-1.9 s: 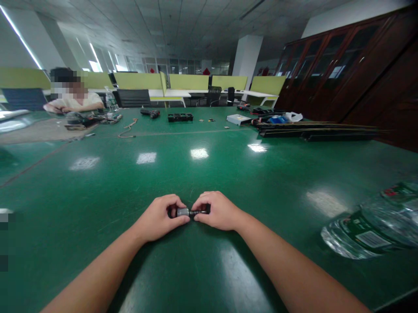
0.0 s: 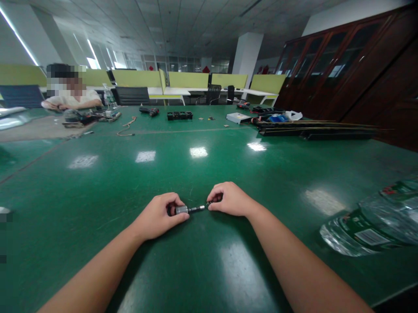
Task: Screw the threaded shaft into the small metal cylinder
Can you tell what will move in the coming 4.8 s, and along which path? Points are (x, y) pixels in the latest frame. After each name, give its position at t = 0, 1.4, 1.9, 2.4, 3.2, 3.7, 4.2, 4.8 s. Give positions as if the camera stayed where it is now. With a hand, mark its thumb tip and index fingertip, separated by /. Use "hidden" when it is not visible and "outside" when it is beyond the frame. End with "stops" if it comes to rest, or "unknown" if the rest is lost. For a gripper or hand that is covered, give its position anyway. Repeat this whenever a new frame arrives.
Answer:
black coiled threaded piece: (214, 201) (199, 210) (200, 211) (202, 210) (215, 201) (209, 204) (200, 207) (199, 209)
right hand: (209, 209)/(207, 205) (194, 216)/(189, 212) (196, 216)/(192, 213) (198, 215)/(195, 213) (214, 207)/(209, 204) (203, 211)/(199, 208) (194, 213)/(192, 210) (194, 216)/(189, 211)

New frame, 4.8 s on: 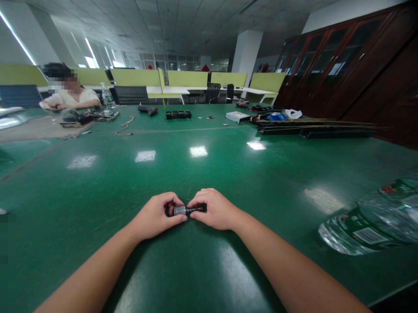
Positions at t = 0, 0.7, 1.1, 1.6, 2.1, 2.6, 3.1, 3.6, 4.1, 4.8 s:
black coiled threaded piece: (197, 209) (199, 209) (199, 209) (199, 209) (199, 209) (200, 210) (200, 210) (201, 210) (206, 207) (197, 208)
right hand: (192, 216)/(187, 211) (195, 214)/(190, 212) (196, 214)/(191, 211) (196, 215)/(191, 212) (196, 215)/(192, 212) (196, 216)/(192, 213) (196, 216)/(192, 213) (198, 216)/(194, 214) (203, 214)/(198, 212) (192, 214)/(187, 209)

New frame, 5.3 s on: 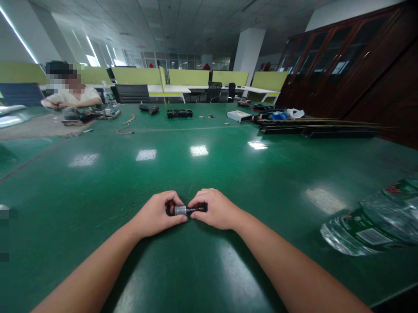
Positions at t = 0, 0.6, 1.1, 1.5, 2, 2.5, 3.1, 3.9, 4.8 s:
black coiled threaded piece: (198, 209) (198, 209) (201, 209) (204, 208) (213, 202) (200, 207) stops
right hand: (193, 215)/(188, 210) (193, 216)/(187, 212) (197, 215)/(195, 212) (199, 214)/(197, 212) (209, 209)/(206, 206) (196, 214)/(189, 208) (194, 214)/(190, 211) stops

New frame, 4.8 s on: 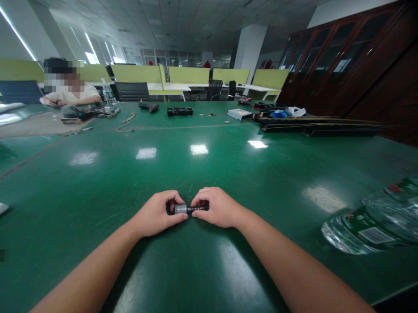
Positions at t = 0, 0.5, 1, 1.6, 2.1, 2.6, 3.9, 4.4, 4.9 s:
black coiled threaded piece: (199, 208) (199, 207) (200, 207) (205, 206) (211, 203) (213, 202) (200, 206) stops
right hand: (195, 214)/(192, 210) (195, 214)/(192, 210) (194, 213)/(192, 210) (201, 213)/(198, 210) (207, 210)/(204, 208) (209, 209)/(206, 207) (193, 213)/(190, 209) (194, 214)/(190, 210) (197, 217)/(193, 213)

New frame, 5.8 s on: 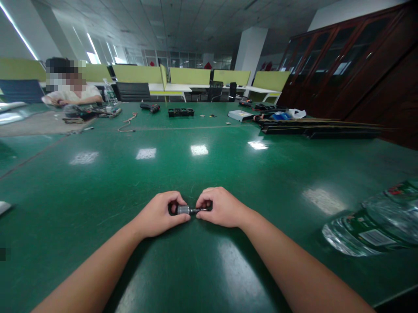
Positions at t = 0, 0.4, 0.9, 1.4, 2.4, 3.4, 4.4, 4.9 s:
black coiled threaded piece: (204, 209) (207, 207) (216, 200) (202, 206) (200, 209) stops
right hand: (199, 216)/(198, 212) (202, 214)/(201, 211) (211, 207)/(210, 204) (196, 213)/(192, 207) (195, 215)/(191, 211) stops

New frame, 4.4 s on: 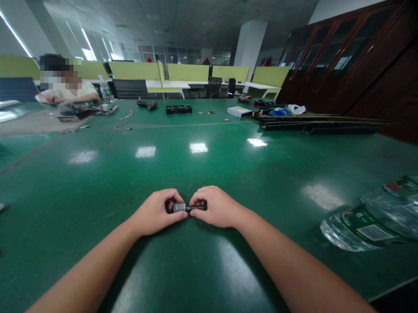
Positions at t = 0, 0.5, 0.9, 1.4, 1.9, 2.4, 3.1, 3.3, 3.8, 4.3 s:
black coiled threaded piece: (197, 207) (197, 207) (201, 207) (211, 201) (197, 204) (198, 207) (201, 206) (204, 205) (213, 200) (199, 206)
right hand: (193, 213)/(191, 210) (193, 213)/(191, 210) (197, 213)/(195, 211) (207, 208)/(204, 206) (189, 210)/(187, 209) (194, 214)/(189, 210) (196, 213)/(196, 209) (199, 213)/(199, 208) (209, 208)/(207, 205) (196, 212)/(190, 207)

